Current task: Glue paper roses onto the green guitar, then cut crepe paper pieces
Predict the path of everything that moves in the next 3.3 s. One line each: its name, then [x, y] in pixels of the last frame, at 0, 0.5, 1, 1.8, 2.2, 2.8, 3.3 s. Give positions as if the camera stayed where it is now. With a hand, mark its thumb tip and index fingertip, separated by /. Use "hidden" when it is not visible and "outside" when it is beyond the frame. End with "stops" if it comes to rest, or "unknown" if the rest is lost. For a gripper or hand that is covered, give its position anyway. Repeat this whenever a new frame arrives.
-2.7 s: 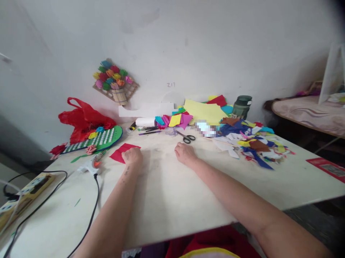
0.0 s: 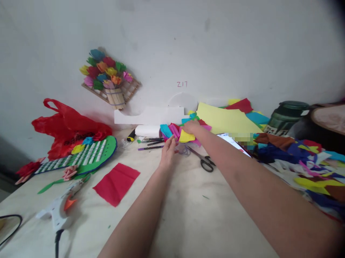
green crepe paper: [193, 118] [193, 118] [194, 120] [184, 124] [183, 125] [184, 123] [185, 123]
left hand: [174, 139]/[174, 135] [173, 140]/[175, 138] [173, 142]/[176, 140] [176, 143]/[179, 140] [177, 143]/[180, 141] [189, 148]/[187, 141] [196, 140]/[192, 131]
right hand: [181, 128]/[184, 128] [186, 123]/[185, 122] [186, 124]/[187, 124] [187, 123]/[187, 121] [184, 123]/[185, 124] [188, 120]/[186, 121] [188, 119]/[187, 120]

